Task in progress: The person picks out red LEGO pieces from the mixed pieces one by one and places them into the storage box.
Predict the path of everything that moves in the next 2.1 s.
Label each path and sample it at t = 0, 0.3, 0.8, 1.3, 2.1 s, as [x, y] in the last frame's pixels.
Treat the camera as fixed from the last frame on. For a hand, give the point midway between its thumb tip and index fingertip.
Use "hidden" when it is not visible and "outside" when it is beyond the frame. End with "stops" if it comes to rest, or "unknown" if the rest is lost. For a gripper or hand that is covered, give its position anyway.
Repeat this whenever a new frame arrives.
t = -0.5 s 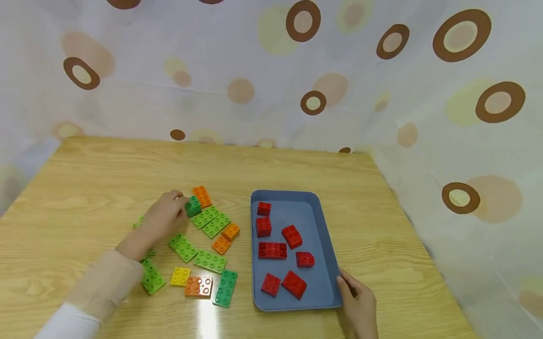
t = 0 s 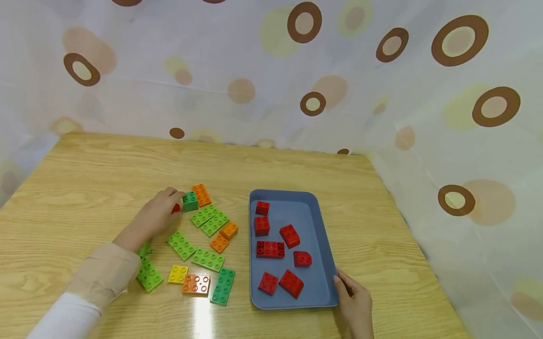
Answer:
small red LEGO brick: [174, 208] [172, 209] [173, 202] [245, 195] [288, 219]
left hand: [193, 201] [188, 203] [188, 200] [254, 195] [290, 219]

